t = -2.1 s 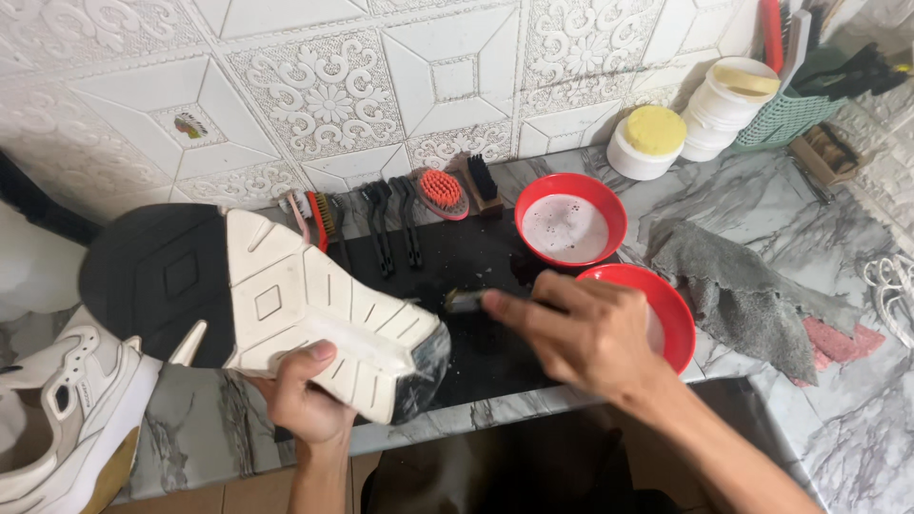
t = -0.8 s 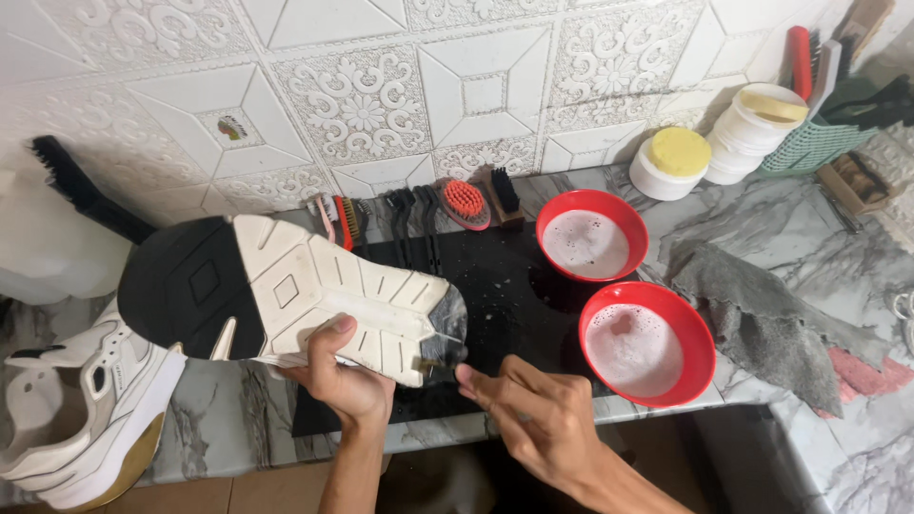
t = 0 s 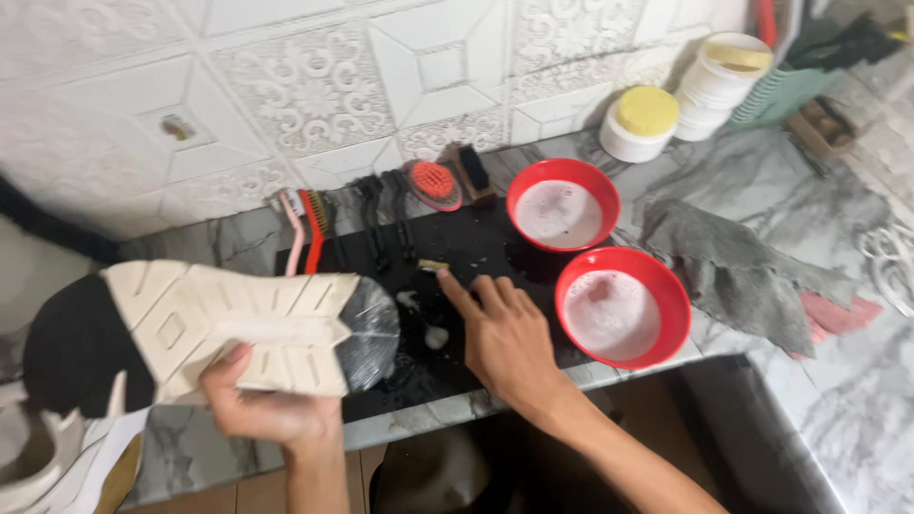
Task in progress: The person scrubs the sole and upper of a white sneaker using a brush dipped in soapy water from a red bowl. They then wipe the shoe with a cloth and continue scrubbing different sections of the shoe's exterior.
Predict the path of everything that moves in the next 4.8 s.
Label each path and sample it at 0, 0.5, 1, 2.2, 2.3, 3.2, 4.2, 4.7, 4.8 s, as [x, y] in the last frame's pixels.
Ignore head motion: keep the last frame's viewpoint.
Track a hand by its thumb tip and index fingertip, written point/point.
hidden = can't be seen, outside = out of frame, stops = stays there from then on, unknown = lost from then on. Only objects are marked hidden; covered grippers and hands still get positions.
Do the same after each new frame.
white sneaker with black-and-cream sole: [214, 337] [274, 317] [266, 298] [250, 308] [233, 307] [247, 319] [264, 277] [368, 267] [392, 306]
black-handled brush with brass bristles: [464, 281] [471, 321] stops
grey cloth: [731, 271] [730, 238] [845, 145] [440, 340] [412, 325] [423, 273] [411, 342] [392, 357] [392, 333]
left hand: [237, 362]/[201, 309] [310, 326]/[282, 343] [296, 332]/[289, 319] [341, 345]/[269, 296] [302, 353]/[300, 360] [324, 359]/[303, 348] [332, 331]/[309, 297] [314, 332]/[354, 271] [335, 323]/[388, 280]
right hand: [480, 326]/[444, 279] [692, 278]/[699, 254] [881, 178]/[900, 145] [420, 316]/[434, 315] [420, 379]/[443, 377] [451, 300]/[438, 273] [411, 370]/[413, 347] [399, 383]/[377, 364] [380, 300]/[371, 272]

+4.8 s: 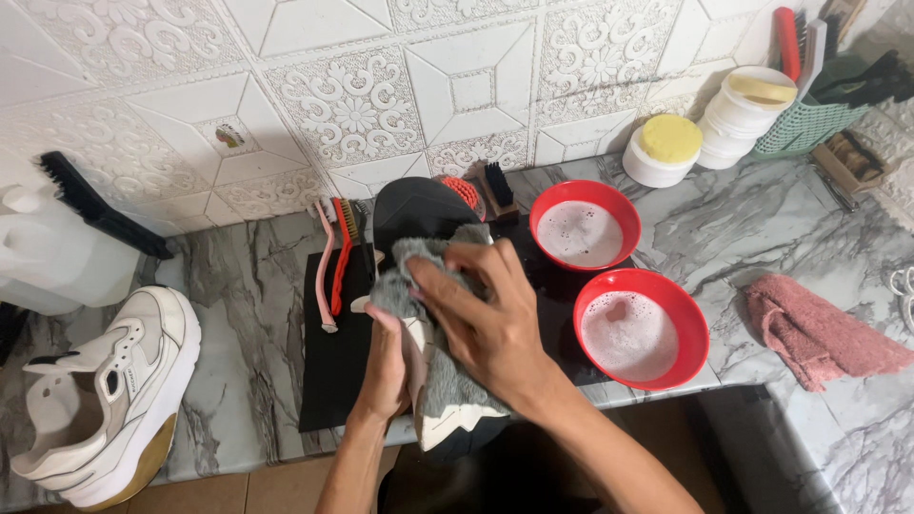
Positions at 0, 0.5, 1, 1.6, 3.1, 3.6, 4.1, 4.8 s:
white sneaker with black-and-cream sole: [426, 307] [398, 309] [425, 377] [408, 357] [446, 265] [398, 319] [326, 275] [377, 306]
black-handled brush with brass bristles: [499, 332] [499, 332] [499, 332] [499, 332] [499, 332] [499, 332] [483, 319] [613, 223]
grey cloth: [436, 321] [492, 334] [449, 266] [557, 211] [705, 264] stops
left hand: [373, 317]/[424, 283] [330, 316]/[383, 272] [371, 357]/[379, 381] [347, 363]/[357, 407] [395, 306]/[393, 239] [351, 389]/[392, 324] [161, 345]/[270, 223] [335, 297]/[348, 298]
right hand: [421, 296]/[417, 269] [513, 364]/[526, 331] [455, 307]/[466, 305] [591, 221]/[567, 205] [487, 396]/[488, 310] [434, 479]/[453, 344] [491, 341]/[507, 330] [628, 233]/[623, 227]

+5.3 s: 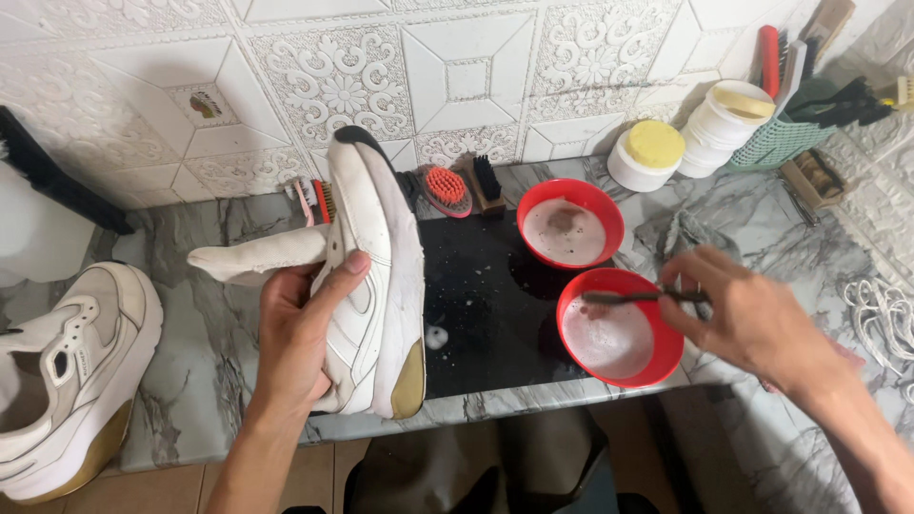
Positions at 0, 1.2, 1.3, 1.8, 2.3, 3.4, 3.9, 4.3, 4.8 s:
white sneaker with black-and-cream sole: [371, 278] [413, 320] [417, 319] [414, 330] [405, 336] [406, 336] [408, 329] [390, 311] [393, 301]
black-handled brush with brass bristles: [643, 297] [563, 283] [544, 300] [546, 282] [536, 265] [541, 257] [542, 257] [583, 166] [613, 214]
left hand: [363, 268]/[371, 260] [449, 315]/[380, 343] [449, 323]/[412, 343] [442, 344]/[418, 347] [439, 342]/[398, 363] [431, 353]/[396, 364] [434, 345]/[385, 360] [403, 307]/[358, 341] [403, 290]/[394, 305]
right hand: [664, 310]/[667, 296] [601, 316]/[588, 305] [546, 319]/[555, 307] [531, 319]/[541, 308] [524, 305]/[552, 300] [534, 296]/[535, 281] [525, 297]/[527, 276] [580, 192]/[582, 168] [626, 234]/[623, 213]

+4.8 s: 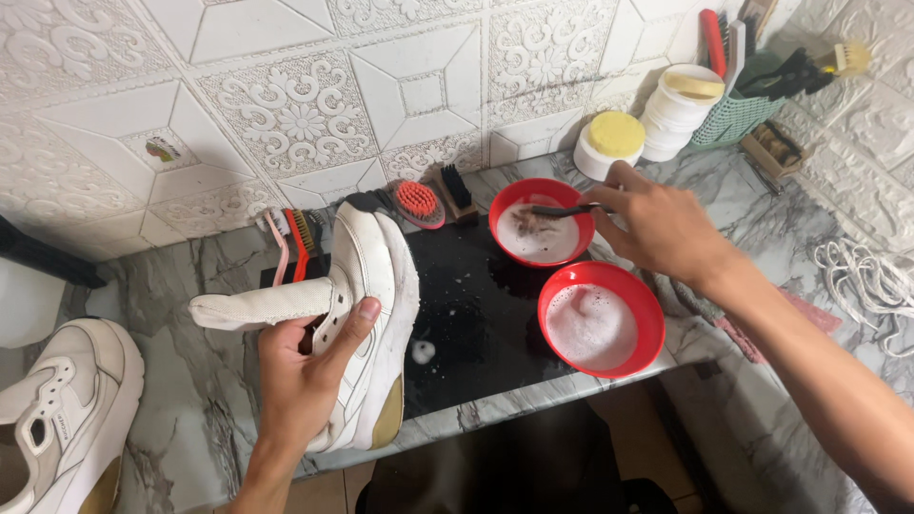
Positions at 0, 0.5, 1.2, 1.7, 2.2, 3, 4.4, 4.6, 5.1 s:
white sneaker with black-and-cream sole: [366, 326] [365, 320] [384, 332] [386, 335] [381, 338] [386, 352] [385, 358] [384, 354] [383, 341]
black-handled brush with brass bristles: [578, 210] [620, 275] [526, 231] [527, 225] [518, 237] [515, 216] [504, 259] [499, 271] [495, 288]
left hand: [373, 314]/[368, 329] [386, 323]/[371, 346] [418, 332]/[371, 373] [420, 338]/[390, 367] [413, 341]/[371, 374] [415, 360]/[370, 384] [412, 367]/[373, 387] [411, 363]/[360, 390] [415, 339]/[384, 375]
right hand: [594, 228]/[588, 207] [643, 300]/[623, 274] [505, 269]/[510, 255] [500, 274]/[506, 257] [500, 286]/[502, 264] [502, 252]/[490, 240] [491, 303]/[499, 293] [477, 328]/[480, 305] [455, 325]/[462, 317]

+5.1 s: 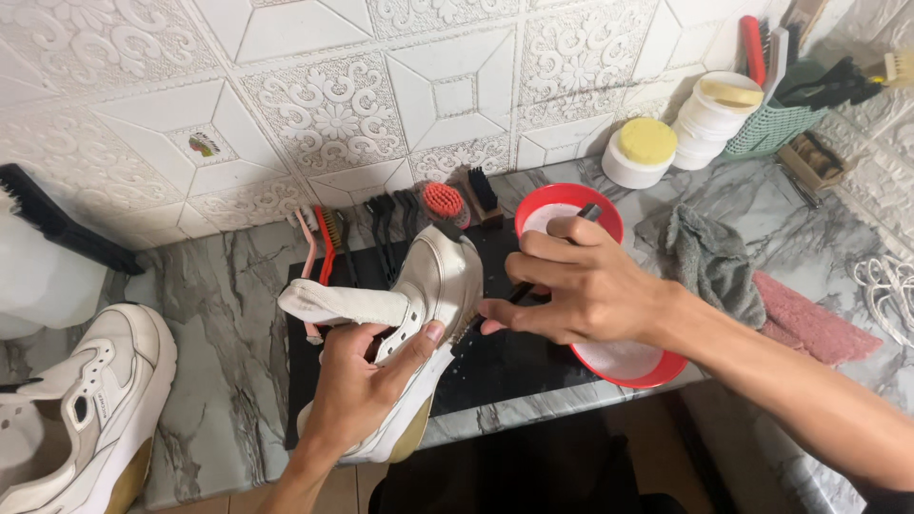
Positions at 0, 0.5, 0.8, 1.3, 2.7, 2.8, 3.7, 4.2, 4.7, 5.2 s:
white sneaker with black-and-cream sole: [408, 340] [387, 322] [390, 323] [383, 316] [420, 334] [422, 335] [422, 337] [416, 340] [413, 334] [400, 307]
black-handled brush with brass bristles: [521, 290] [589, 152] [593, 220] [646, 265] [569, 242] [540, 303] [566, 222] [563, 214] [528, 294] [589, 221]
left hand: [440, 338]/[408, 373] [401, 313]/[395, 338] [398, 311]/[387, 346] [384, 301]/[381, 292] [451, 338]/[410, 373] [457, 339]/[417, 370] [453, 334]/[404, 371] [446, 336]/[394, 369] [433, 326]/[392, 361] [398, 292]/[379, 328]
right hand: [481, 326]/[488, 318] [604, 160]/[596, 156] [611, 227]/[589, 224] [654, 281]/[646, 265] [540, 274]/[537, 265] [512, 326]/[504, 323] [535, 249]/[526, 242] [534, 245]/[526, 233] [502, 346]/[498, 324] [595, 235]/[583, 223]

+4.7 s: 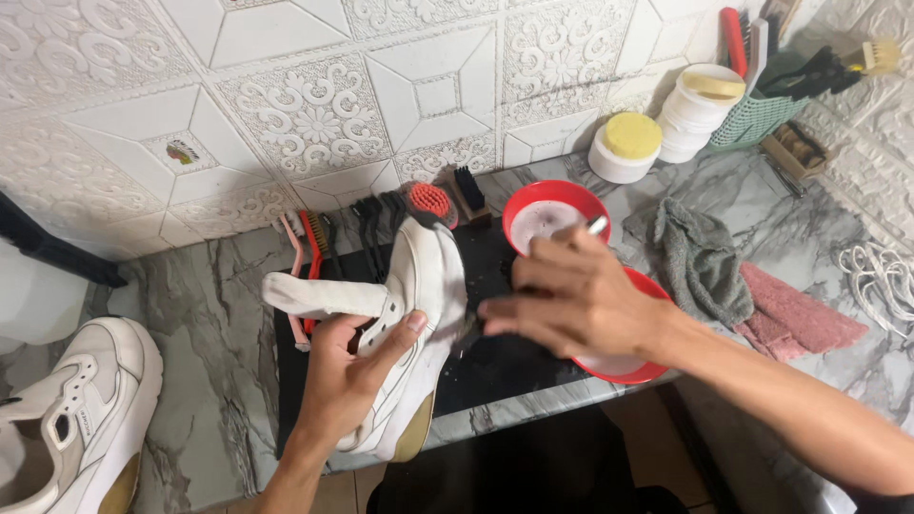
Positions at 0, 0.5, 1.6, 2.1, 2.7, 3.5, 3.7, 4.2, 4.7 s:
white sneaker with black-and-cream sole: [403, 336] [388, 309] [432, 322] [418, 331] [413, 330] [402, 321] [392, 319] [397, 319] [422, 315]
black-handled brush with brass bristles: [517, 293] [579, 217] [546, 290] [521, 298] [534, 255] [534, 249] [580, 175] [600, 229] [634, 268]
left hand: [422, 327]/[382, 364] [385, 294]/[367, 331] [456, 313]/[393, 360] [446, 326]/[390, 370] [424, 313]/[404, 351] [399, 299]/[402, 298] [389, 302]/[390, 293] [395, 298]/[396, 295] [426, 293]/[425, 300]
right hand: [492, 346]/[487, 324] [586, 231]/[574, 219] [529, 309]/[527, 296] [494, 323]/[496, 316] [502, 295]/[509, 280] [505, 286]/[519, 258] [598, 198]/[593, 180] [625, 245]/[614, 230] [655, 288]/[635, 267]

